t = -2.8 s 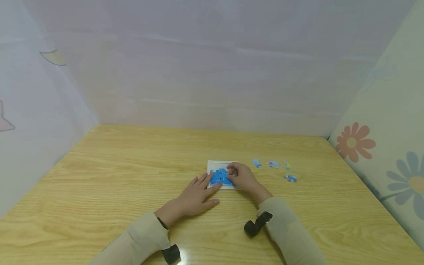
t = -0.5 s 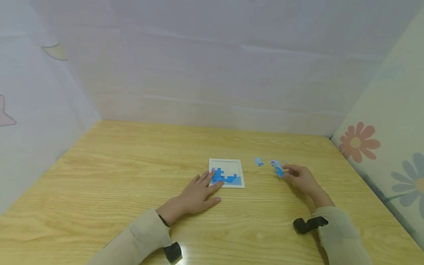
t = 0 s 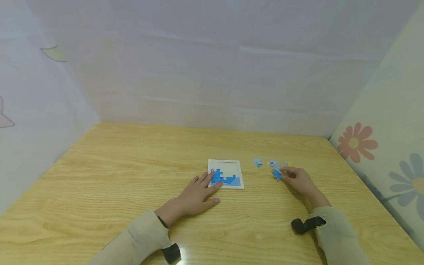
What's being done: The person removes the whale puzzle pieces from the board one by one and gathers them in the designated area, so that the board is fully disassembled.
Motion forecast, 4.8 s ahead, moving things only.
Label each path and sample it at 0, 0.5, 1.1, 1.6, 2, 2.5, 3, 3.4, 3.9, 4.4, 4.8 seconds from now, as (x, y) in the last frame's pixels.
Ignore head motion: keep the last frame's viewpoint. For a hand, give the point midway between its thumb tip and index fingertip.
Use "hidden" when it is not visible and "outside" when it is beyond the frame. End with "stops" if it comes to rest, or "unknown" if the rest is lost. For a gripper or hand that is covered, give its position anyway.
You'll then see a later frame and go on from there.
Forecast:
right hand: (275, 174) (276, 175) (276, 173) (277, 171) (270, 164) (240, 161) (219, 167) (214, 172) stops

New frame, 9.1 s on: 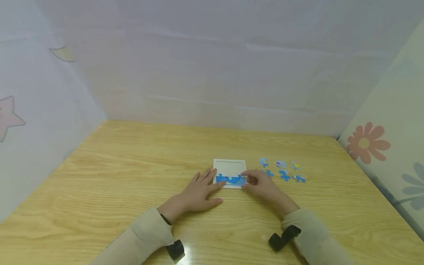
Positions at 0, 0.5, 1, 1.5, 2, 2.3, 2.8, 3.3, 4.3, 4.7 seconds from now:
left hand: (219, 191) (225, 193) (226, 196) unknown

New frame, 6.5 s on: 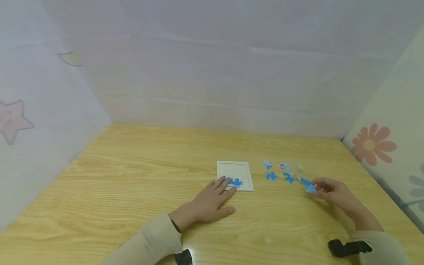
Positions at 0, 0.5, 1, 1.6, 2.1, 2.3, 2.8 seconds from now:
light blue corner puzzle piece: (309, 187) (310, 193) (311, 196) stops
right hand: (306, 188) (306, 194) (306, 196) (308, 193) (300, 181) (287, 175) (250, 169)

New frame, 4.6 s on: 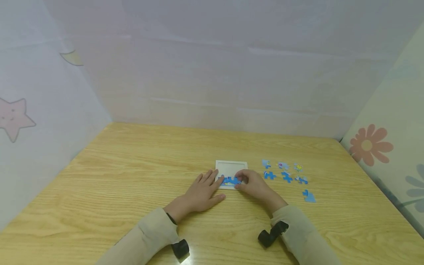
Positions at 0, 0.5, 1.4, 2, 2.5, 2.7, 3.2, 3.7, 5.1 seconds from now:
blue and white edge puzzle piece: (233, 181) (233, 181) (241, 175) (280, 175) (294, 185) (295, 189) (296, 192) stops
right hand: (229, 182) (230, 182) (237, 176) (275, 175) (291, 186) (292, 189) (292, 192) (290, 192) (286, 177)

